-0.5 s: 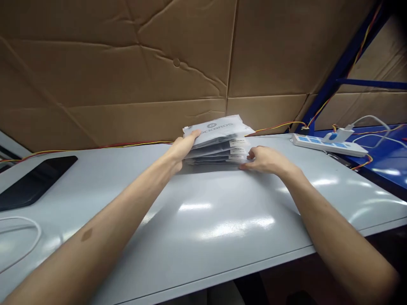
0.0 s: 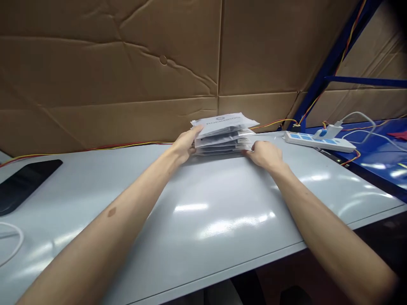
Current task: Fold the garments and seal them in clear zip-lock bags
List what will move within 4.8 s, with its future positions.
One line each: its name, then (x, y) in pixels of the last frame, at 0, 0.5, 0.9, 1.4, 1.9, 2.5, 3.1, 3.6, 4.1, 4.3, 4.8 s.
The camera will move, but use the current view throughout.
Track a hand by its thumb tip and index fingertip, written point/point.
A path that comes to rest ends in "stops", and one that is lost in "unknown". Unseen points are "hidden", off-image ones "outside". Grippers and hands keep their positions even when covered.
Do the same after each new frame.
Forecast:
frosted ROCKBROS zip-lock bag: (224, 123) (225, 124) (215, 126) (181, 156) (183, 175) (171, 202) (170, 201) (171, 200) (175, 210) (177, 212) (181, 208)
left hand: (207, 124)/(208, 132) (168, 170)/(168, 166) (164, 176)/(167, 168) (155, 168)/(158, 150) (172, 173)/(174, 168) (183, 193)/(178, 181) (188, 202)/(186, 176) (189, 199)/(187, 176) (193, 215)/(197, 182) (196, 218)/(202, 183) (201, 206)/(201, 182)
right hand: (244, 150)/(253, 153) (258, 134)/(262, 124) (244, 134)/(242, 128) (198, 171)/(198, 173) (196, 173)/(199, 171) (201, 168)/(202, 168) (209, 158)/(207, 144) (213, 151)/(213, 137) (203, 164)/(207, 172) (206, 162)/(209, 170) (206, 171)/(211, 180)

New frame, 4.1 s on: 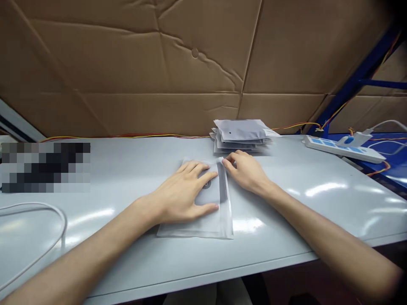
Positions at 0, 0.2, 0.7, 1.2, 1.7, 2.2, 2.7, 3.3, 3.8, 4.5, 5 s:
frosted ROCKBROS zip-lock bag: (198, 200) (200, 202) (204, 199) (192, 184) (191, 192) (197, 198) (201, 196) (192, 193) (154, 185) (138, 179) (138, 179)
black fabric garment: hidden hidden hidden hidden hidden hidden (219, 182) (235, 173) (230, 175) (229, 180) (226, 172)
left hand: (217, 207)/(220, 175) (221, 210)/(225, 177) (225, 198)/(222, 176) (209, 176)/(201, 163) (209, 190)/(208, 167) (219, 197)/(216, 167) (222, 195)/(217, 167) (208, 191)/(203, 162) (184, 165)/(178, 167) (207, 176)/(206, 172) (206, 174)/(200, 179)
right hand: (225, 159)/(227, 167) (227, 157)/(229, 166) (226, 166)/(232, 175) (225, 188)/(238, 193) (230, 175)/(229, 177) (221, 172)/(224, 177) (220, 177)/(223, 181) (248, 164)/(254, 168) (220, 169)/(231, 168) (223, 173)/(228, 176) (240, 153)/(252, 162)

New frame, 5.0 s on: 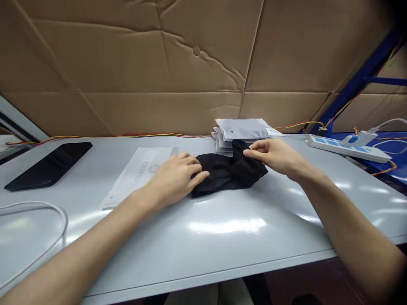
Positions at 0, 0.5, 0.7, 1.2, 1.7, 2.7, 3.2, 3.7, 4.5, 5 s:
black fabric garment: (228, 171) (225, 168) (222, 167) (216, 168) (217, 168) (214, 169) (214, 171) (215, 179) (210, 203) (210, 203)
left hand: (208, 174)/(202, 179) (208, 174)/(202, 173) (210, 182)/(209, 178) (172, 165)/(170, 148) (186, 156)/(183, 146) (177, 169)/(175, 172) (183, 169)/(168, 185) (194, 170)/(195, 165) (189, 187)/(189, 182) (179, 151)/(178, 148)
right hand: (242, 152)/(254, 161) (244, 156)/(246, 156) (234, 170)/(235, 165) (239, 169)/(242, 165) (242, 169)/(244, 165) (251, 168)/(247, 167) (262, 167)/(269, 175) (248, 163)/(249, 164) (254, 179)/(249, 180) (254, 145)/(251, 145)

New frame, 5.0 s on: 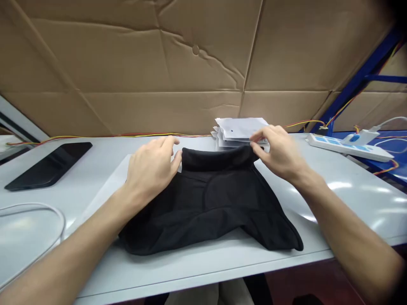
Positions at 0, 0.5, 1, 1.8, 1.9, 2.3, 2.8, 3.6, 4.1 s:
black fabric garment: (210, 203) (209, 203) (209, 202) (210, 205) (210, 205) (210, 207) (211, 215) (208, 212) (206, 215)
left hand: (178, 151)/(178, 148) (195, 176)/(192, 164) (194, 177)/(192, 165) (194, 179)/(193, 167) (195, 179)/(193, 167) (194, 179)/(192, 168) (188, 161)/(188, 165) (182, 160)/(182, 159) (186, 167)/(191, 166)
right hand: (254, 145)/(250, 144) (238, 166)/(238, 164) (239, 165)/(239, 164) (239, 165)/(239, 164) (239, 165)/(238, 163) (240, 165)/(239, 165) (245, 160)/(240, 158) (251, 158)/(251, 159) unknown

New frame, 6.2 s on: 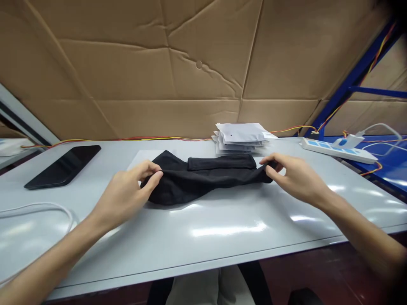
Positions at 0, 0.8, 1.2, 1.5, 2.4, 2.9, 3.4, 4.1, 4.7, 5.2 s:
black fabric garment: (209, 176) (207, 175) (206, 174) (205, 174) (206, 176) (205, 176) (206, 176) (205, 176) (205, 176) (219, 172)
left hand: (162, 174)/(160, 178) (171, 170)/(164, 175) (166, 172)/(157, 175) (161, 169)/(150, 174) (155, 171)/(159, 173) (161, 169)/(157, 172) (164, 174)/(159, 178) (156, 169)/(148, 171) (157, 167)/(149, 170) (201, 143)/(197, 142)
right hand: (267, 168)/(260, 166) (245, 162)/(240, 161) (244, 166)/(243, 166) (244, 166)/(243, 167) (245, 167)/(243, 167) (245, 167)/(243, 168) (245, 167)/(243, 168) (244, 168)/(243, 168) (250, 159)/(256, 158) (248, 161)/(251, 155)

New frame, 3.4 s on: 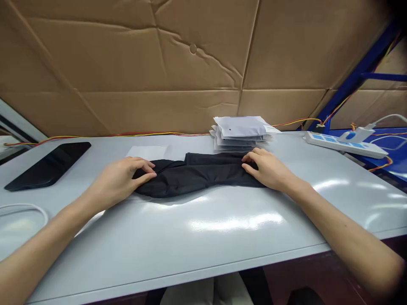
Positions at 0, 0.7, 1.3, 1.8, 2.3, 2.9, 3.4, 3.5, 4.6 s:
frosted ROCKBROS zip-lock bag: (135, 168) (135, 168) (135, 168) (135, 168) (135, 168) (135, 168) (135, 168) (135, 168) (142, 173)
black fabric garment: (202, 174) (201, 174) (202, 174) (217, 170) (228, 170) (227, 169) (231, 170) (231, 170) (222, 175)
left hand: (157, 173)/(152, 177) (148, 167)/(141, 169) (149, 165)/(141, 167) (196, 138)/(192, 137) (222, 167)/(217, 156) (211, 169)/(207, 154) (192, 187)/(192, 158) (193, 186)/(193, 158) (178, 168)/(169, 166)
right hand: (245, 164)/(243, 165) (244, 164)/(243, 164) (251, 155)/(257, 153) (248, 157)/(251, 150) (249, 154)/(251, 145) (255, 146)/(252, 142) (257, 148)/(254, 141) (258, 147)/(254, 140) (222, 166)/(223, 165)

